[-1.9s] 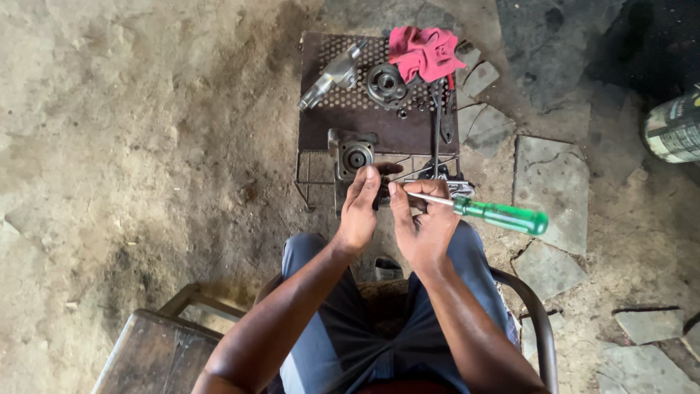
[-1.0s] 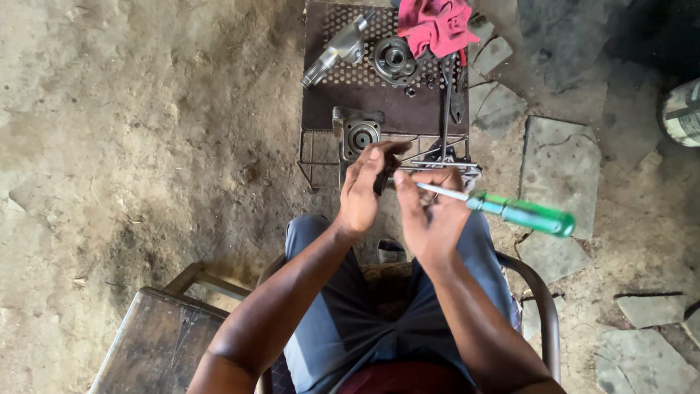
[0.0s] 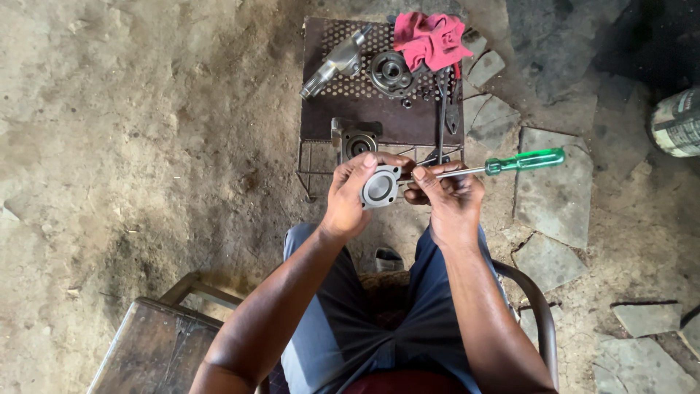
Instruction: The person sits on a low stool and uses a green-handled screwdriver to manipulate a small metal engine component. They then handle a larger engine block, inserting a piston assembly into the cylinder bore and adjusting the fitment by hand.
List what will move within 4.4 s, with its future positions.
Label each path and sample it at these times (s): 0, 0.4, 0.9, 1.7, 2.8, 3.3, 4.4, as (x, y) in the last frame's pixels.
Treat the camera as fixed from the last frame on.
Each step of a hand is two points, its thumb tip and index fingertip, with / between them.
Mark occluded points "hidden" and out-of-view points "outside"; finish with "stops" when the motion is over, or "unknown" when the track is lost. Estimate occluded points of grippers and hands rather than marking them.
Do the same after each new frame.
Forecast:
green-handled screwdriver: (494, 166) (461, 187) (469, 229) (451, 241) (437, 261) (454, 251) (455, 250)
square metal cover plate with four holes: (380, 186) (378, 178) (369, 175) (371, 175) (379, 179) (379, 172) (367, 177)
left hand: (371, 157)/(399, 164) (357, 147)/(391, 155) (330, 140)/(380, 150) (335, 152)/(375, 154) (371, 169)/(392, 150) (375, 175)/(386, 143) (338, 144)/(380, 149)
right hand: (423, 170)/(429, 174) (387, 191)/(391, 192) (399, 209)/(410, 203) (380, 206)/(394, 201) (388, 189)/(401, 202) (399, 185)/(409, 203) (398, 200)/(403, 215)

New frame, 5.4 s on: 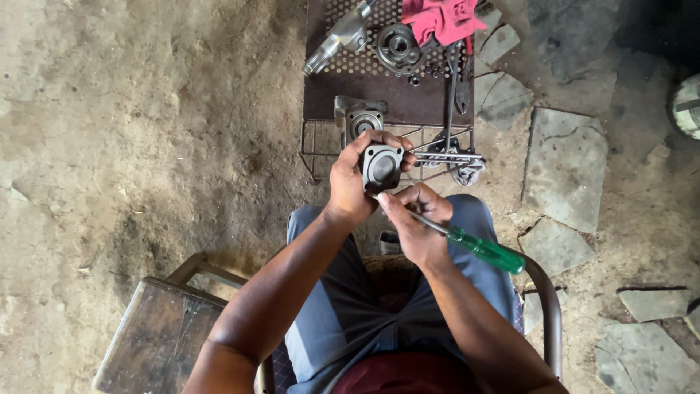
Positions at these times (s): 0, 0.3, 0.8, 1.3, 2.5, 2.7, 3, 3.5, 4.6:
green-handled screwdriver: (455, 235) (453, 234) (453, 237) (434, 263) (482, 212) (476, 223) (461, 232) (452, 231) (480, 223)
left hand: (362, 132)/(392, 146) (363, 132)/(391, 145) (365, 135)/(393, 148) (369, 143)/(400, 148) (371, 142)/(402, 146) (358, 136)/(398, 141) (348, 134)/(383, 135) (351, 134)/(386, 133) (370, 144)/(405, 149)
right hand: (386, 198)/(395, 210) (383, 198)/(394, 208) (386, 199)/(396, 208) (385, 192)/(395, 198) (420, 169)/(427, 176) (416, 177)/(423, 186) (397, 186)/(402, 199) (389, 189)/(393, 203) (421, 172)/(427, 180)

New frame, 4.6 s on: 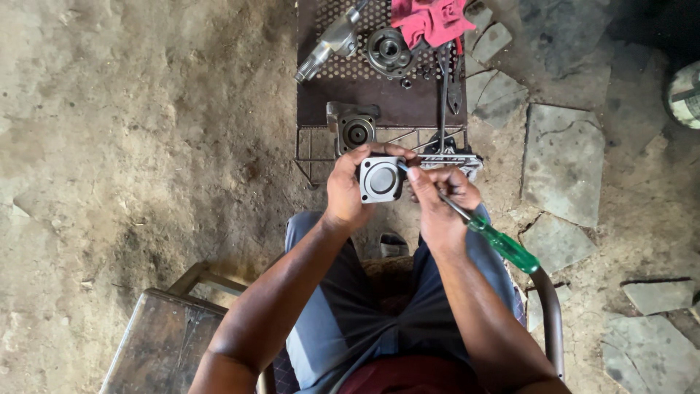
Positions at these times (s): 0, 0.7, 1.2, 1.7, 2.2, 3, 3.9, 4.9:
green-handled screwdriver: (476, 223) (483, 215) (470, 220) (466, 229) (438, 249) (413, 262) (495, 221) (431, 117)
square metal cover plate with four holes: (381, 180) (382, 182) (384, 184) (384, 176) (373, 171) (365, 164) (339, 145) (320, 139)
left hand: (364, 147)/(400, 151) (369, 152)/(403, 158) (378, 157)/(409, 162) (378, 156)/(400, 154) (363, 150)/(391, 149) (340, 137)/(368, 138) (316, 124)/(340, 117) (296, 121)/(317, 113)
right hand: (416, 173)/(422, 182) (415, 170)/(422, 179) (400, 177)/(409, 185) (408, 168)/(418, 185) (382, 189)/(391, 199) (366, 201)/(381, 199) (445, 174)/(448, 174) (426, 139)/(434, 137)

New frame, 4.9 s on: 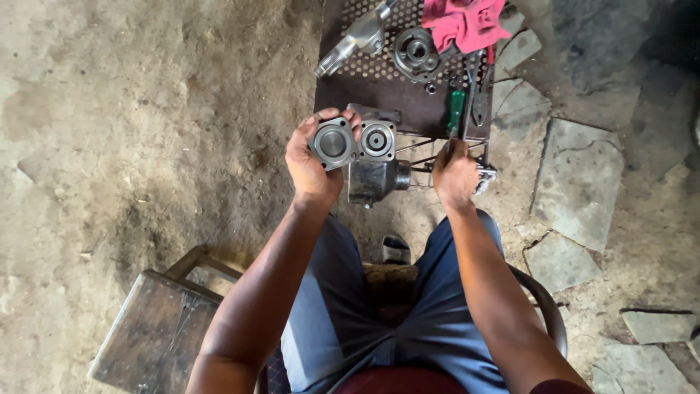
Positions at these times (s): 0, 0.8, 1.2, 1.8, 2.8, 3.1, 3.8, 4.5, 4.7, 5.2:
square metal cover plate with four holes: (332, 143) (356, 154) (362, 162) (396, 171) (373, 143) stops
left hand: (309, 122)/(332, 115) (325, 131)/(370, 113) (333, 138)/(373, 126) (374, 164)/(376, 135) (362, 172)/(358, 119) (360, 174)/(362, 114) (356, 171)/(359, 122) (361, 176)/(361, 122) stops
right hand: (444, 147)/(453, 145) (416, 171)/(410, 174) (376, 186)/(384, 170) (408, 171)/(393, 166) (381, 169)/(405, 138) (380, 177)/(396, 122) (381, 173)/(389, 122) (457, 104)/(461, 98) (452, 93)/(460, 86) (448, 96)/(456, 86)

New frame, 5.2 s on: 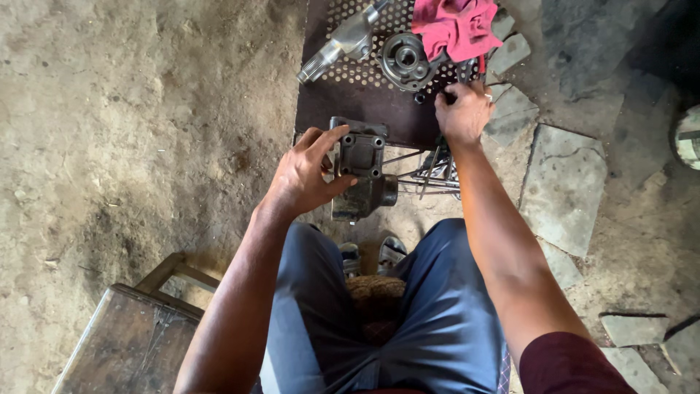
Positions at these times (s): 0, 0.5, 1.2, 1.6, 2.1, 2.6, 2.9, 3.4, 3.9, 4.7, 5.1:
small dark bolt: hidden hidden (409, 141) (384, 133) (380, 138) stops
right hand: (441, 97)/(450, 88) (444, 93)/(451, 88) (416, 146)/(418, 137) (391, 144)/(390, 132) (382, 144)/(381, 135) (384, 145)/(384, 132) (377, 144)/(384, 134) (377, 145)/(383, 132) (379, 150)/(382, 134) (376, 146)/(385, 139) (379, 146)/(382, 134)

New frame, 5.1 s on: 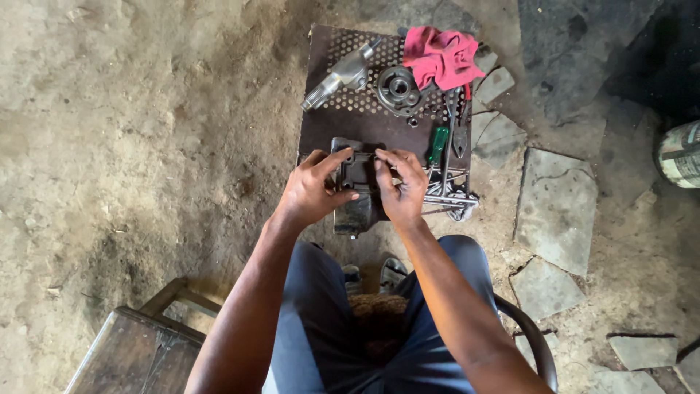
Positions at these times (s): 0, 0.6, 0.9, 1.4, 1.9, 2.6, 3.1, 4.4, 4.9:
left hand: (354, 199)/(349, 150) (351, 200)/(347, 151) (350, 202)/(348, 154) (350, 202)/(348, 154) (351, 202)/(348, 154) (387, 244)/(392, 221) (425, 278)/(458, 300) (344, 198)/(340, 144) (345, 199)/(342, 147)

